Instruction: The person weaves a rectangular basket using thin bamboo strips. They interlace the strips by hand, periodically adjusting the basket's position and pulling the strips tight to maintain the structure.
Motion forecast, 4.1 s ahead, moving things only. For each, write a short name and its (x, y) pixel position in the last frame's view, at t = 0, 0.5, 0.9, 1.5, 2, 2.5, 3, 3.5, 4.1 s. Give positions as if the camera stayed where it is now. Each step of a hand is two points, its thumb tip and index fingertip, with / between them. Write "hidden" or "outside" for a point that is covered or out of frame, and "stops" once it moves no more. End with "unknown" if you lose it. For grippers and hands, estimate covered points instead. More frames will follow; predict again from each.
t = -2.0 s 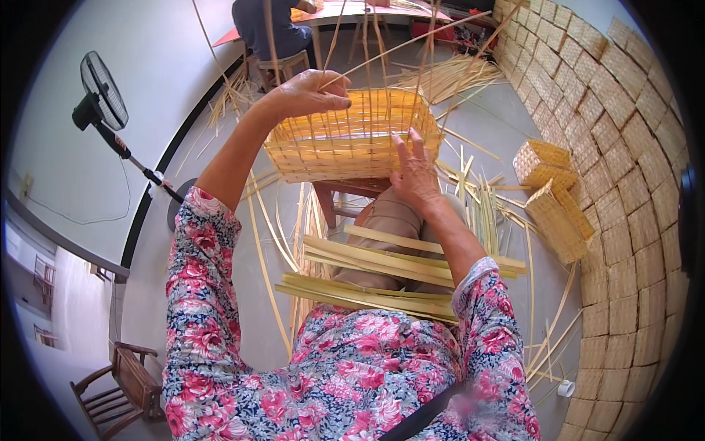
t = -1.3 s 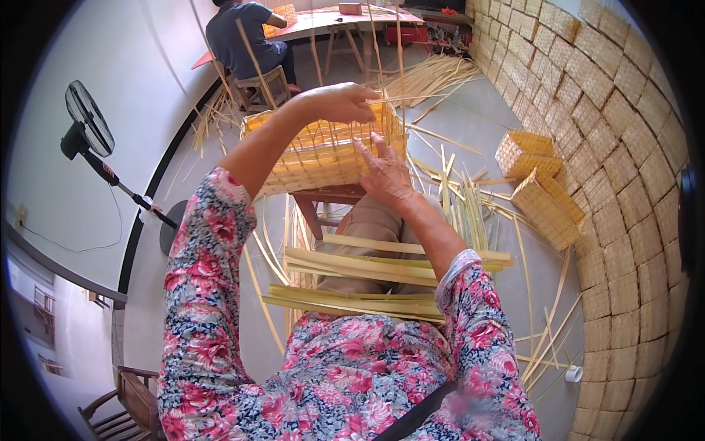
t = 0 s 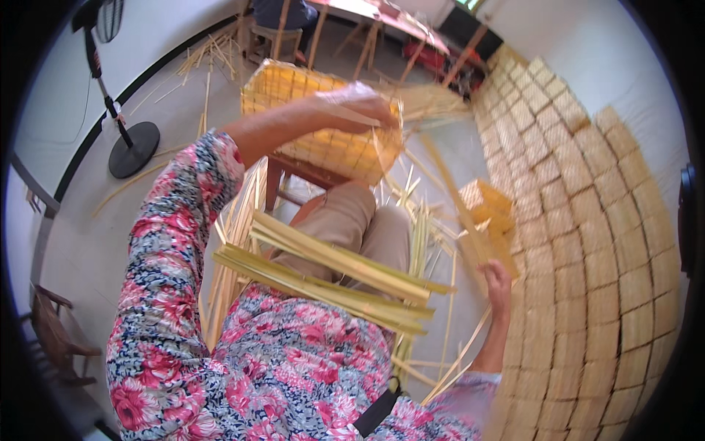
rectangular woven bamboo basket: (322, 121) (315, 113) (315, 116) (330, 121) (326, 119) (319, 111) (323, 116) (330, 121) (332, 144)
pale flat bamboo strip: (454, 198) (337, 89) (329, 98) (335, 97) (331, 112) (330, 110) (328, 116) (333, 113) (344, 129)
left hand: (376, 124)/(393, 126) (384, 144)/(392, 142) (394, 63)/(392, 19) (299, 110)/(320, 81) (299, 119)/(308, 89) (308, 108)/(315, 86) (251, 77)/(253, 70) (242, 77)/(246, 73) (235, 78)/(240, 75)
right hand: (486, 268)/(481, 268) (410, 123)/(406, 118) (411, 126)/(402, 115) (423, 138)/(421, 139) (423, 142)/(422, 141) (426, 139)/(425, 138) (425, 146)/(422, 138) (419, 146)/(417, 138) (420, 143)/(415, 139)

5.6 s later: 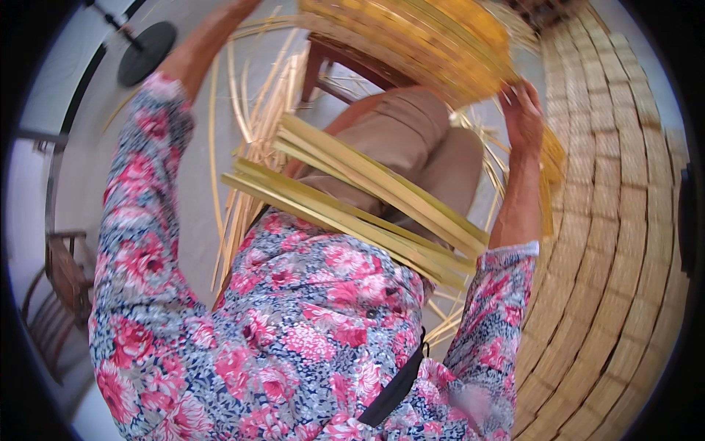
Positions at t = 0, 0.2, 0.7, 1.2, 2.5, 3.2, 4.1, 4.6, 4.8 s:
rectangular woven bamboo basket: (413, 42) (419, 60) (419, 60) (419, 60) (404, 24) (412, 23) outside outside outside
yellow-green flat bamboo strip: hidden (382, 185) (385, 193) (423, 133) (595, 73) (592, 74) hidden (579, 42) (526, 22)
left hand: outside (300, 15)/outside (307, 122)/(307, 118) (320, 53)/(316, 47) outside (523, 42)/(525, 30) (485, 87)/(515, 102) (479, 96)/(502, 100) (489, 96)/(527, 95)
right hand: (521, 88)/(520, 78) (528, 123)/(526, 114) (459, 246)/(467, 239) (502, 223)/(498, 227) (487, 70)/(489, 71) (477, 65)/(482, 66) (550, 92)/(545, 86) (520, 81)/(516, 76) (519, 87)/(514, 80)

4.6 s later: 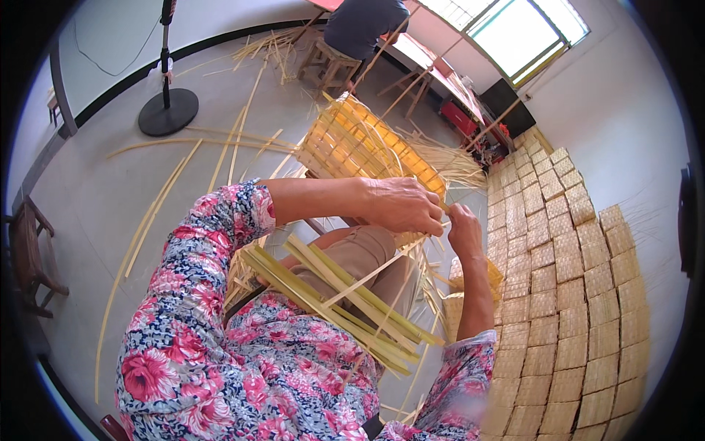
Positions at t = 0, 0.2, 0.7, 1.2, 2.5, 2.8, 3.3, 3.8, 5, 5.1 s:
rectangular woven bamboo basket: (369, 160) (369, 158) (376, 171) (367, 166) (372, 166) (386, 171) (392, 200) stops
yellow-green flat bamboo strip: (491, 185) (458, 177) (393, 165) (392, 156) (393, 170) (399, 175) (395, 171) hidden hidden hidden
green flat bamboo strip: (372, 300) (372, 300) (372, 300) (372, 300) (372, 300) (372, 300) (372, 300) (368, 284) (372, 270) (373, 271)
tan flat bamboo strip: hidden hidden hidden hidden hidden hidden (348, 295) (348, 295) (358, 276) (358, 275)
left hand: (423, 231)/(437, 232) (429, 231)/(453, 228) (363, 73)/(356, 39) (369, 151)/(394, 134) (377, 165)/(399, 152) (376, 164)/(399, 153) (343, 204)/(357, 194) (317, 234)/(317, 234) (321, 239)/(321, 235) (322, 236)/(323, 233)
right hand: (455, 219)/(452, 215) (454, 223)/(450, 219) (445, 221)/(451, 214) (439, 218)/(452, 205) (462, 225)/(457, 223) (459, 221)/(455, 220) (455, 261)/(450, 258) (412, 325)/(409, 328) (405, 316)/(404, 315) (404, 317)/(404, 315)

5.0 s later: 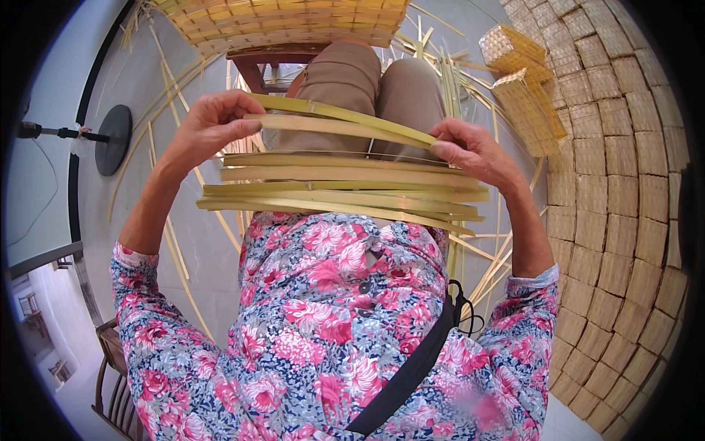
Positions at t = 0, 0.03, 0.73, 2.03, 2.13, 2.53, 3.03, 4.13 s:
rectangular woven bamboo basket: (284, 24) (284, 24) (284, 24) outside outside outside outside (77, 70)
green flat bamboo strip: (344, 115) (345, 115) (366, 103) stops
tan flat bamboo strip: (342, 128) (341, 126) (329, 95) outside outside outside outside outside
left hand: (257, 125)/(260, 117) (255, 121)/(257, 114) (177, 86)/(182, 88) unknown
right hand: (438, 145)/(438, 143) (437, 147)/(438, 143) (465, 133)/(461, 121) outside outside outside outside outside

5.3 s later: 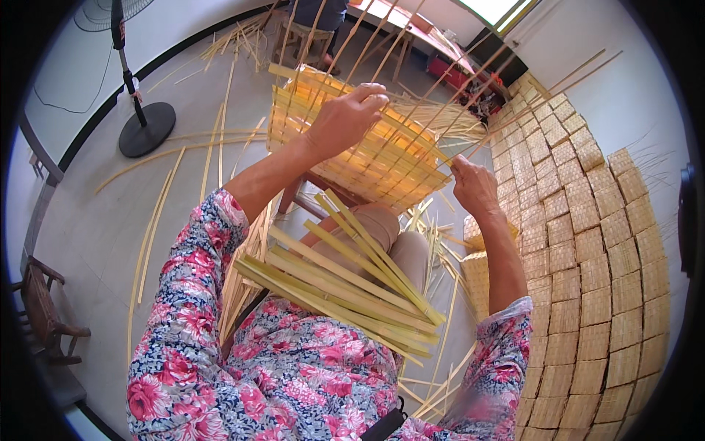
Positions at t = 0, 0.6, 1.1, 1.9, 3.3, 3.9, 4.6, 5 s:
rectangular woven bamboo basket: (358, 141) (367, 149) (365, 155) (347, 138) (377, 182) (378, 198) stops
tan flat bamboo strip: (372, 108) (375, 117) (369, 131) (365, 123) (404, 164) hidden hidden hidden
yellow flat bamboo strip: hidden hidden hidden hidden (319, 315) (346, 325) (364, 267) (394, 192)
left hand: (379, 115)/(385, 103) (366, 108)/(388, 89) (363, 118)/(381, 96) (283, 77)/(283, 69) (373, 114)/(374, 109) (267, 284)/(282, 272) (276, 190)/(263, 198) (303, 83)/(299, 90)
right hand: (458, 167)/(459, 166) (462, 167)/(459, 167) (459, 172)/(458, 175) (466, 179)/(464, 176) (462, 180)/(464, 175) (420, 365)/(425, 360) (454, 330)/(450, 330) (475, 297)/(468, 301)

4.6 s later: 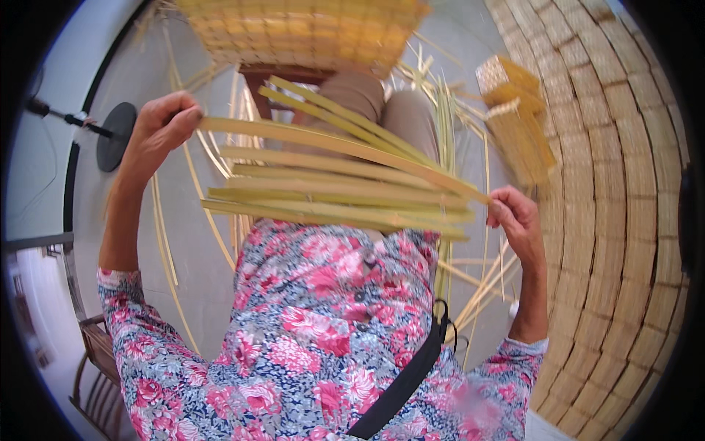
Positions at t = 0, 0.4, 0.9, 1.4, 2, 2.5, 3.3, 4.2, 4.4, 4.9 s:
rectangular woven bamboo basket: (303, 33) (303, 33) (303, 33) outside outside outside (195, 6) (291, 2) outside outside
yellow flat bamboo strip: (347, 147) (337, 37) (587, 45) outside outside outside hidden outside outside outside
left hand: (199, 110)/(194, 126) outside/(169, 5) unknown
right hand: (492, 204)/(487, 203) (509, 155)/(501, 162) (507, 68)/(498, 59) (416, 5)/(411, 11) (409, 5)/(404, 12) (413, 6)/(410, 7) outside outside outside outside

